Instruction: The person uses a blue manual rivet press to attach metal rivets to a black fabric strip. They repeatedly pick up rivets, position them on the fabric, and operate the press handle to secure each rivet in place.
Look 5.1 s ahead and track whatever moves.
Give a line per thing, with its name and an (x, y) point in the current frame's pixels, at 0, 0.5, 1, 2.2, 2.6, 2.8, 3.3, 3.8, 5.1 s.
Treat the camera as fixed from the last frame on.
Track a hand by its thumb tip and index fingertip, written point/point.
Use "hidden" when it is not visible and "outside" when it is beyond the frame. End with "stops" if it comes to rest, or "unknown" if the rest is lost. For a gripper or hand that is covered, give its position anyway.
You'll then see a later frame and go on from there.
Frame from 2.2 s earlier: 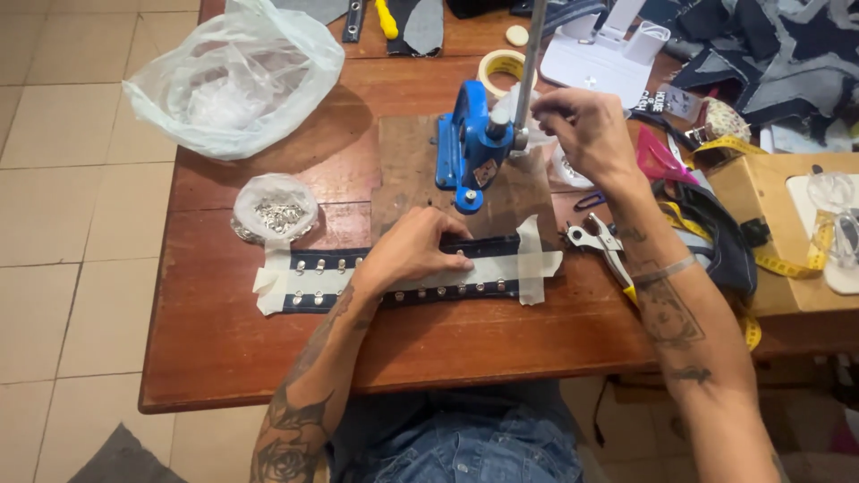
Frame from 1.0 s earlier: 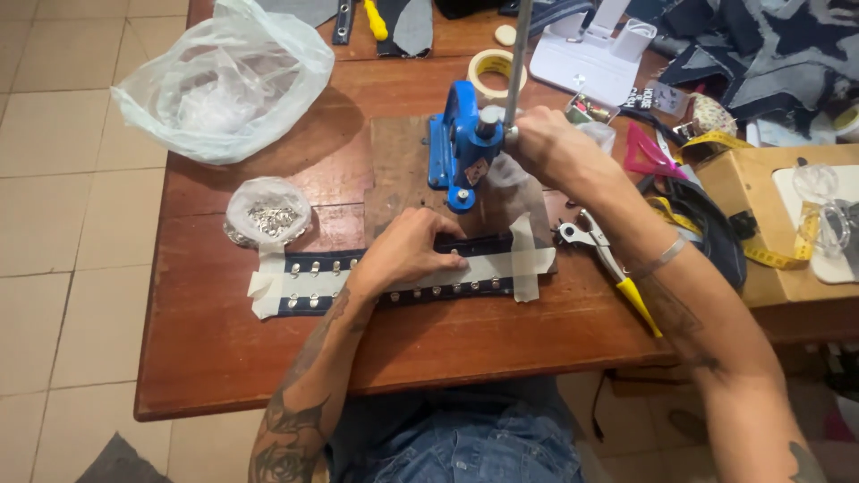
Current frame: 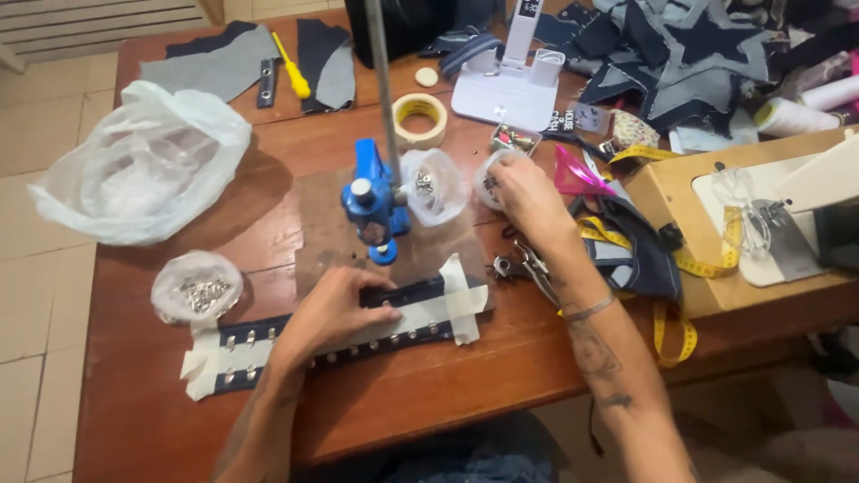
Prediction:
right hand: (494, 192)/(488, 176) (508, 186)/(498, 181) (514, 192)/(504, 175) (438, 175)/(423, 172) (508, 183)/(503, 169) (471, 181)/(459, 174) (437, 173)/(426, 172) (416, 164)/(415, 144) (449, 170)/(449, 158)

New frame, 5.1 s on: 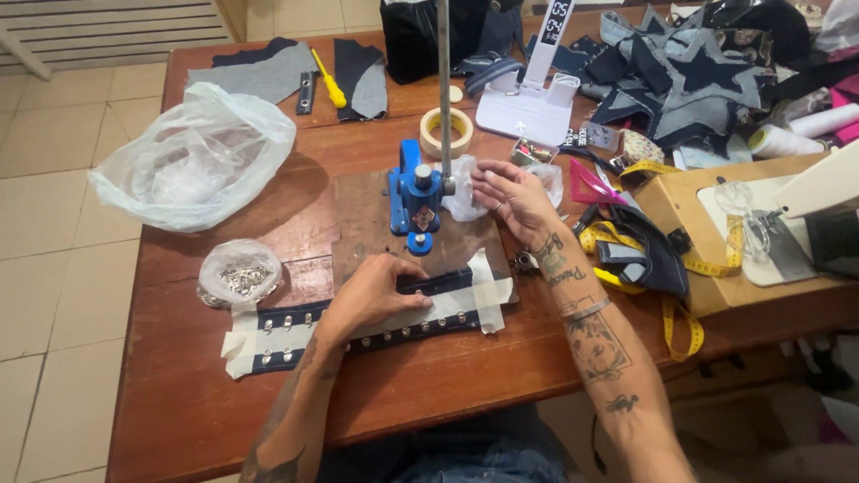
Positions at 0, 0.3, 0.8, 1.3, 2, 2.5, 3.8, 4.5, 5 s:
black fabric strip with masking tape and metal fittings: (369, 323) (369, 323) (369, 323) (369, 323) (368, 323) (366, 324) (365, 279) stops
left hand: (427, 303)/(430, 287) (429, 302)/(430, 288) (427, 302)/(431, 285) (429, 298)/(432, 280) (434, 294)/(433, 280) (437, 292)/(437, 279) (412, 240)/(410, 233) (413, 234)/(412, 234) (424, 239)/(417, 221)
right hand: (482, 174)/(480, 164) (473, 190)/(466, 181) (459, 198)/(454, 188) (453, 185)/(452, 178) (437, 276)/(433, 259) (448, 283)/(450, 260) (423, 239)/(449, 215) stops

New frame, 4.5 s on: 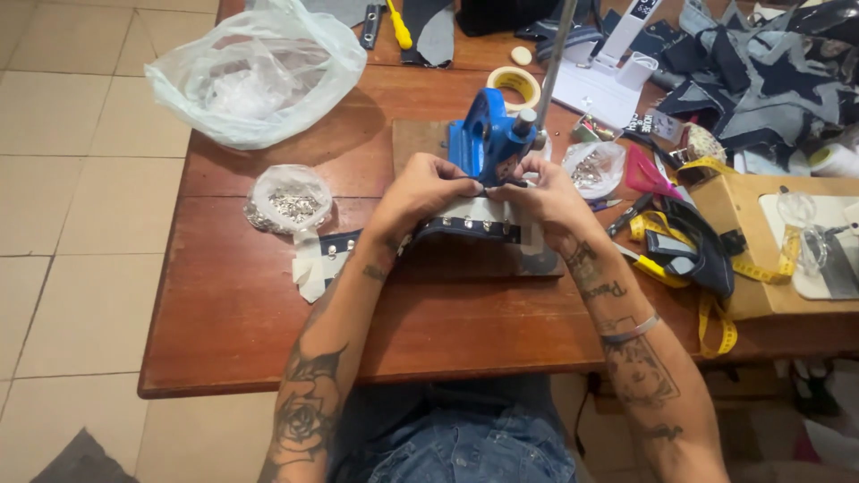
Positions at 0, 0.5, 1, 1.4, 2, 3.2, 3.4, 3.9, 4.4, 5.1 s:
small silver metal lacing loop: hidden hidden hidden hidden hidden hidden hidden hidden (484, 213) (488, 191)
left hand: (477, 188)/(473, 190) (488, 195)/(484, 175) (483, 203)/(477, 184) (478, 203)/(477, 184) (492, 204)/(488, 180) (482, 202)/(479, 185) (481, 201)/(482, 182) stops
right hand: (485, 191)/(507, 175) (487, 193)/(507, 177) (519, 196)/(530, 173) (374, 245)/(364, 233) (289, 196)/(293, 199) (482, 230)/(485, 223) (505, 224)/(508, 219) (504, 219)/(506, 213) (499, 219)/(493, 210) (491, 194)/(490, 201)

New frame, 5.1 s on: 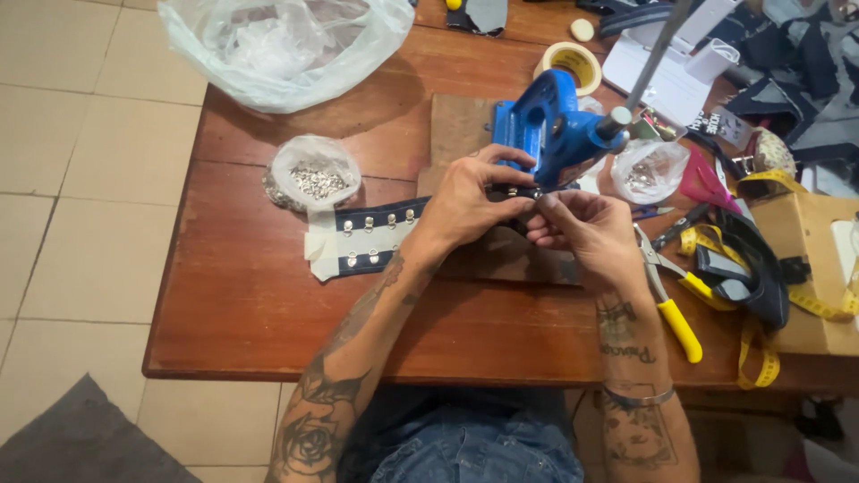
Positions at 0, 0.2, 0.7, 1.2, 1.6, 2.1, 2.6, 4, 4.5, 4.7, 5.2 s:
right hand: (542, 197)/(538, 204) (545, 192)/(538, 202) (542, 193)/(541, 205) (541, 206)/(541, 216) (679, 182)/(682, 173) (645, 183)/(643, 176) (618, 199)/(622, 176) (560, 172)/(553, 173) (557, 196)/(565, 174) (582, 207)/(592, 182) (564, 213)/(589, 188)

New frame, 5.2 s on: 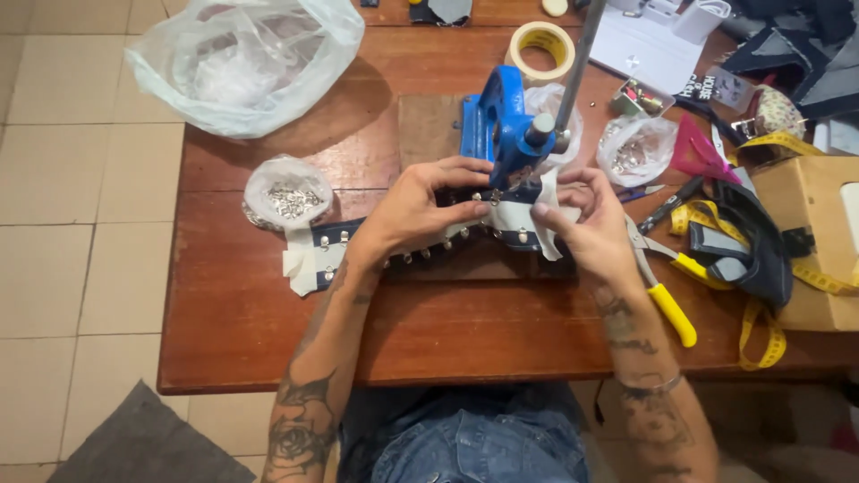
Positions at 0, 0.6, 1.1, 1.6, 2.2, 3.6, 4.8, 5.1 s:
metal lever handle of the blue rivet press: (581, 56) (581, 56) (581, 56) (581, 56) (581, 56) (680, 114) (582, 284) (577, 285)
right hand: (537, 208)/(562, 178) (535, 207)/(568, 182) (536, 207)/(568, 180) (542, 194)/(538, 192) (516, 215)/(505, 204) outside (739, 410)/(653, 296) (730, 405)/(656, 316)

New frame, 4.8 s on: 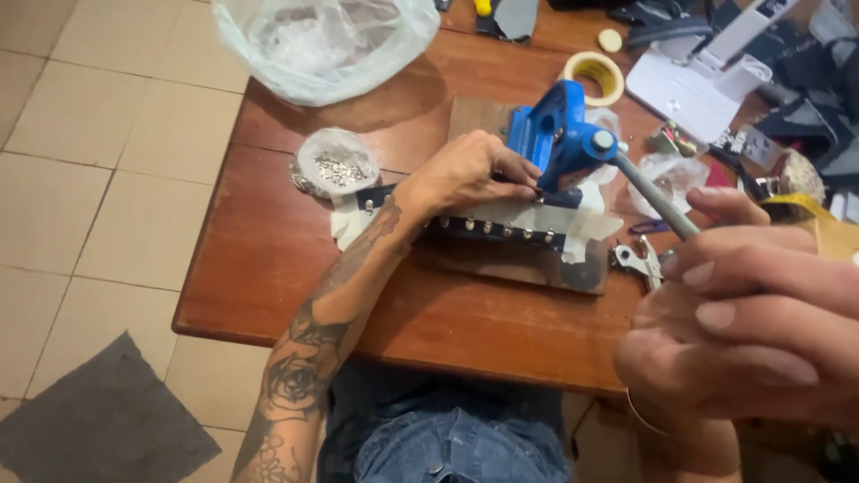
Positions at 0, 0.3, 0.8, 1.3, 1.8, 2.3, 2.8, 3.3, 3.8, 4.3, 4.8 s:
metal lever handle of the blue rivet press: (678, 223) (671, 226) (647, 236) (658, 237) (661, 240) (662, 244) (654, 245) (633, 251) (649, 251) (674, 21) (665, 30)
left hand: (536, 196)/(539, 187) (534, 196)/(539, 187) (540, 196)/(541, 186) (546, 212)/(544, 185) (545, 202)/(545, 186) (545, 200)/(545, 187) (546, 201)/(545, 188) (539, 202)/(541, 187) (544, 201)/(542, 186) (537, 212)/(537, 190) (533, 195)/(508, 187)
right hand: (795, 360)/(711, 271) (782, 362)/(710, 291) (717, 410)/(694, 350) (731, 411)/(700, 344) (744, 412)/(706, 343) (742, 415)/(703, 351) (735, 417)/(700, 353) (674, 445)/(642, 392) (694, 419)/(628, 371) outside (558, 198)/(567, 176)

